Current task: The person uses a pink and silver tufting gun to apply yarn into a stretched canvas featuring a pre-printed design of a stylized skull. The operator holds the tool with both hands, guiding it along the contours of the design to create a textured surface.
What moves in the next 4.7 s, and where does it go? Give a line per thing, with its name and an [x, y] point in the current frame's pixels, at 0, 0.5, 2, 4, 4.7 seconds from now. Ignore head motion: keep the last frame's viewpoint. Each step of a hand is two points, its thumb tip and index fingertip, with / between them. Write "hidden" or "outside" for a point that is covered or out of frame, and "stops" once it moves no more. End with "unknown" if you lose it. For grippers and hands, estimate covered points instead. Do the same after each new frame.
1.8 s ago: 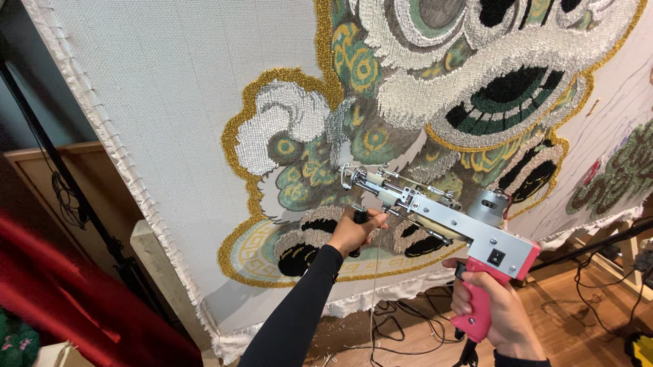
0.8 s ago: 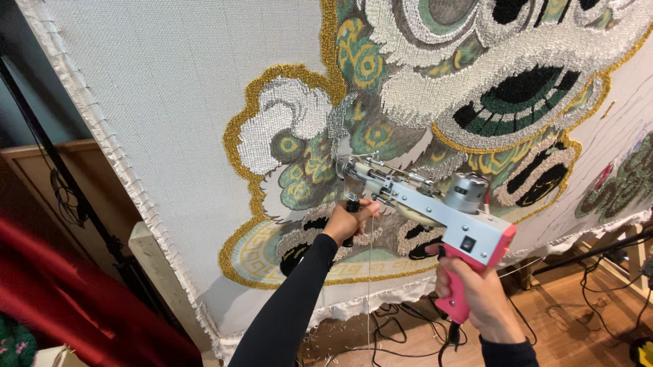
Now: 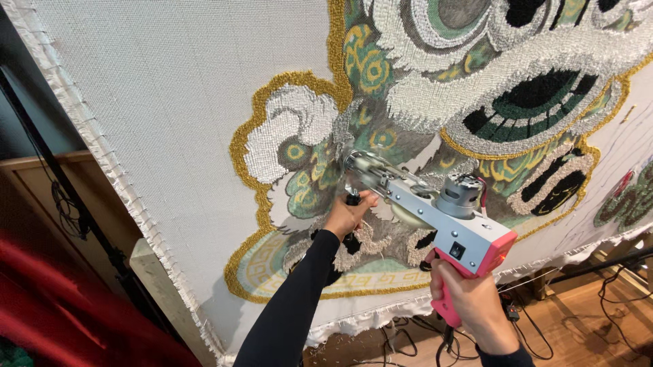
pink and silver tufting gun: [436, 219] [434, 210] [512, 233] [334, 278] [297, 314]
white yarn strand: [375, 275] [395, 268] [398, 296] [492, 169] [342, 198]
left hand: [374, 197]/[373, 194] [372, 189]/[371, 186] [419, 222]/[420, 219] [277, 308]/[276, 313] [238, 334]/[238, 335]
right hand: [437, 264]/[432, 260] [435, 256]/[427, 251] [538, 299]/[503, 282] outside [540, 34]/[533, 35]

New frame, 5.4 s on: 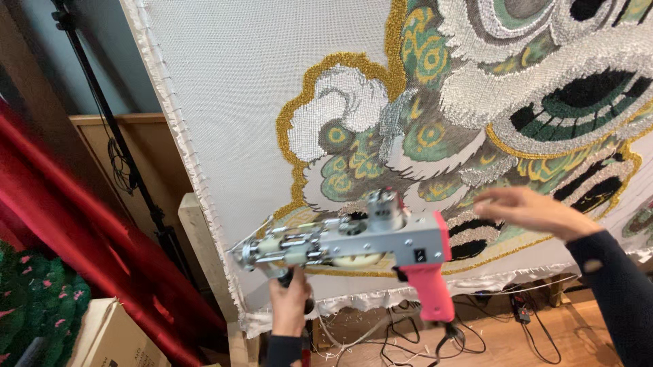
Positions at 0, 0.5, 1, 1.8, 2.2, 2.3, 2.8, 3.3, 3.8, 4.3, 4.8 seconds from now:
pink and silver tufting gun: [363, 243] [464, 222] [490, 227] [515, 235] [508, 231] [506, 230] [496, 225] [465, 228] [464, 223] [468, 223] [456, 224]
white yarn strand: [347, 342] [366, 325] [379, 318] [398, 288] [396, 286] [394, 286] [388, 286] [384, 279] [369, 277] [405, 278] [402, 271]
left hand: [301, 268]/[299, 274] [379, 238]/[381, 241] [403, 241]/[399, 251] [434, 230]/[418, 231] [429, 227]/[415, 228] [428, 226]/[414, 227] [417, 216]/[404, 219] [397, 203]/[387, 212] [390, 198]/[377, 211] [394, 196]/[378, 211] [397, 190]/[382, 205]
right hand: [481, 213]/[474, 203] [494, 243]/[490, 254] [526, 251]/[515, 262] [543, 275]/[537, 280] [536, 270]/[532, 276] [534, 269]/[530, 275] [513, 263]/[507, 271] [467, 266]/[459, 265] [460, 261]/[449, 266] [463, 259]/[451, 265] [450, 259]/[451, 266]

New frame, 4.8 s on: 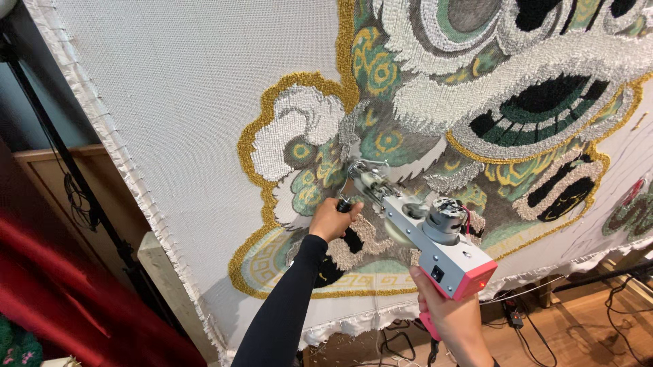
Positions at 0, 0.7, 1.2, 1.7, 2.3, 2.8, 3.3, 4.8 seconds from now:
pink and silver tufting gun: [420, 233] [422, 227] [427, 221] [455, 213] [495, 236] [470, 245] [466, 239] [432, 229]
white yarn strand: [374, 285] [374, 281] [380, 280] [378, 278] [385, 303] [374, 303] [372, 304] [380, 293]
left hand: [363, 203]/[350, 220] [363, 196]/[346, 211] [364, 189]/[348, 205] [391, 196]/[389, 195] [407, 222]/[408, 224] [387, 239]/[392, 241] [386, 233]/[389, 237] [362, 210]/[349, 225]
right hand: [415, 271]/[417, 277] [418, 262]/[420, 269] [424, 260]/[425, 266] [458, 261]/[450, 260] [514, 288]/[490, 287] [486, 292]/[466, 294] [481, 285]/[460, 289] [430, 266]/[417, 275]

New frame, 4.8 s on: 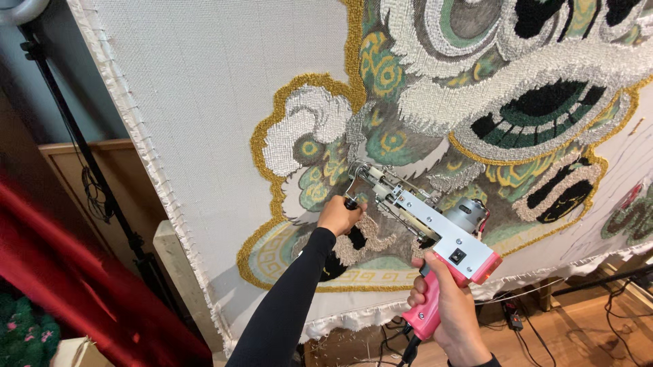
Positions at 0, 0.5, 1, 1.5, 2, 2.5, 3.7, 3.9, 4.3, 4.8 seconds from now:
pink and silver tufting gun: [434, 223] [422, 223] [431, 219] [435, 208] [440, 203] [490, 223] [490, 265] [483, 262] [473, 255] [466, 247]
white yarn strand: [383, 285] [380, 285] [392, 285] [391, 281] [414, 269] [419, 284] [407, 304] [397, 302] [387, 297] [385, 296]
left hand: [366, 205]/[354, 220] [368, 201]/[360, 214] [370, 196]/[360, 209] [373, 187]/[365, 201] [377, 181]/[367, 190] [417, 204]/[417, 209] [416, 247]/[416, 248] [405, 243]/[409, 247] [392, 242]/[393, 247] [388, 235]/[392, 242]
right hand: [431, 257]/[419, 266] [420, 260]/[420, 263] [425, 255]/[427, 259] [430, 247]/[430, 253] [435, 242]/[434, 249] [499, 271]/[480, 265] [509, 318]/[486, 314] [500, 313]/[486, 309] [486, 302]/[469, 300] [479, 294]/[461, 294]

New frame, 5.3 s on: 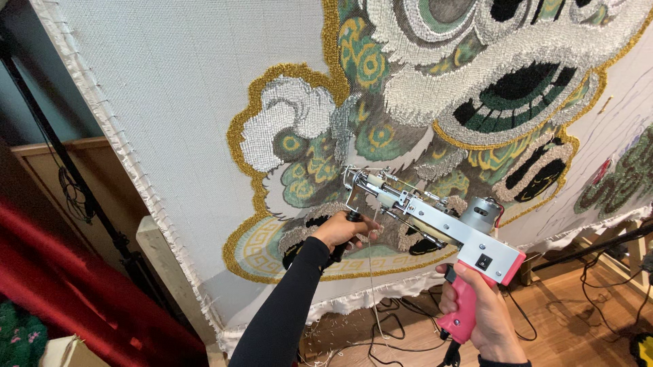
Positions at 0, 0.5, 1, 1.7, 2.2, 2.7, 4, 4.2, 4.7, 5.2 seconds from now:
pink and silver tufting gun: [448, 226] [437, 220] [411, 214] [415, 211] [408, 215] [413, 206] [481, 196] [499, 204] [474, 225] [460, 228]
white yarn strand: [371, 280] [366, 275] [363, 274] [367, 275] [375, 271] [383, 266] [404, 263] [389, 272] [378, 291] [371, 289]
left hand: [371, 226]/[376, 228] [361, 223]/[365, 223] [356, 205]/[352, 212] [359, 197]/[350, 206] [357, 191]/[350, 203] [358, 183]/[350, 195] [407, 184]/[413, 189] [417, 188]/[423, 191] [391, 221]/[390, 223] [381, 234]/[373, 237]
right hand: [459, 269]/[441, 272] [443, 259]/[428, 262] [410, 251]/[399, 254] [413, 247]/[407, 252] [407, 249]/[406, 253] [412, 240]/[411, 242] [496, 248]/[479, 237] [517, 256]/[497, 246] [494, 272]/[473, 266] [480, 273]/[460, 270]

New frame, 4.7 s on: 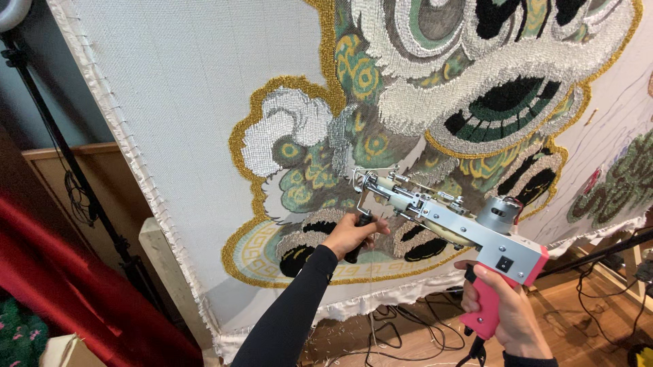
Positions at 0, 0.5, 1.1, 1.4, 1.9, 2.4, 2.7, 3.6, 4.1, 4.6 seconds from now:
pink and silver tufting gun: [461, 226] [449, 230] [447, 228] [445, 226] [436, 221] [412, 212] [412, 213] [406, 208] [407, 203] [407, 199]
white yarn strand: [370, 291] [364, 290] [366, 291] [362, 292] [360, 286] [343, 275] [354, 272] [364, 270] [371, 268] [377, 266]
left hand: [383, 223]/[383, 226] [374, 237]/[367, 239] [368, 232]/[371, 234] [366, 233]/[368, 236] [369, 222]/[362, 226] [354, 207]/[341, 214] [352, 202]/[345, 213] [353, 189]/[349, 199] [352, 184]/[349, 195] [355, 180]/[352, 191]
right hand: [479, 270]/[460, 266] [465, 271]/[448, 269] [460, 266]/[445, 268] [458, 265]/[441, 268] [444, 258]/[429, 260] [408, 244]/[398, 251] [409, 244]/[401, 254] [401, 241]/[402, 244] [402, 237]/[402, 241] [403, 235]/[404, 238]

